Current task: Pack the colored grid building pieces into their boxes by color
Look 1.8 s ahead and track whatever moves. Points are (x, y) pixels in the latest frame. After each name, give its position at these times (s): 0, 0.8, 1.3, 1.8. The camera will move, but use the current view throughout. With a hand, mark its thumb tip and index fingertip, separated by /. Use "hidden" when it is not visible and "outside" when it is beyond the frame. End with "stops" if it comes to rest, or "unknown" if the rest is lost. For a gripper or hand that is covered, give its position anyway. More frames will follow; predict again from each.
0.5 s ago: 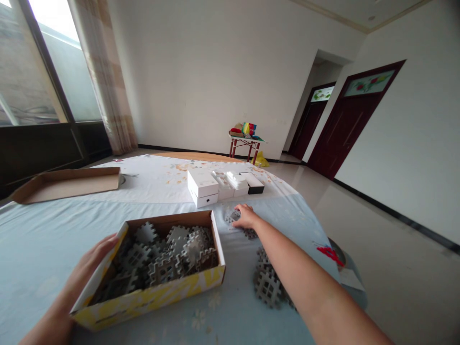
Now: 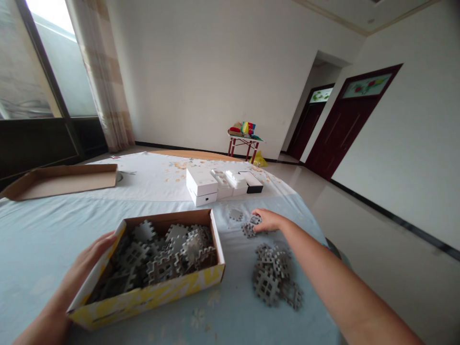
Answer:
handful of gray grid pieces: (252, 225) (250, 221) (246, 222) (154, 219)
right hand: (256, 231)/(251, 215) (254, 229)/(250, 217) (259, 226)/(253, 217) (181, 229)/(165, 208)

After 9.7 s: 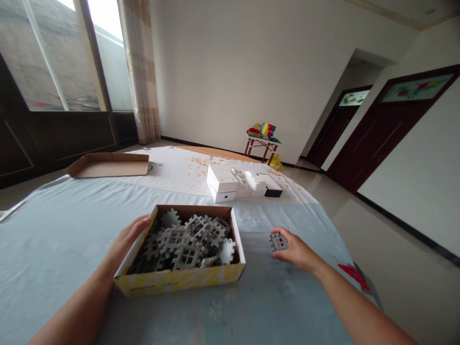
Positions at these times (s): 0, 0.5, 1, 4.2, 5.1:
yellow BOBDOG box lid: (110, 165) (110, 165) (110, 165) (201, 181) (190, 238)
left hand: (151, 217)/(158, 216) (150, 218)/(158, 217) (151, 218)/(159, 216) (139, 199)/(133, 187) (122, 242)/(125, 245)
right hand: (273, 253)/(271, 233) (206, 227)/(212, 202) (184, 228)/(184, 209) unknown

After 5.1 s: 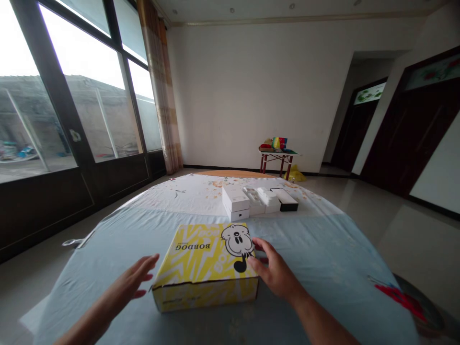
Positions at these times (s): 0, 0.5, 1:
yellow cardboard shoebox: (207, 292) (221, 284) (261, 258)
yellow BOBDOG box lid: (208, 254) (206, 256) (237, 235)
right hand: (252, 259)/(252, 239) (250, 256)/(244, 241) (282, 239)/(273, 224)

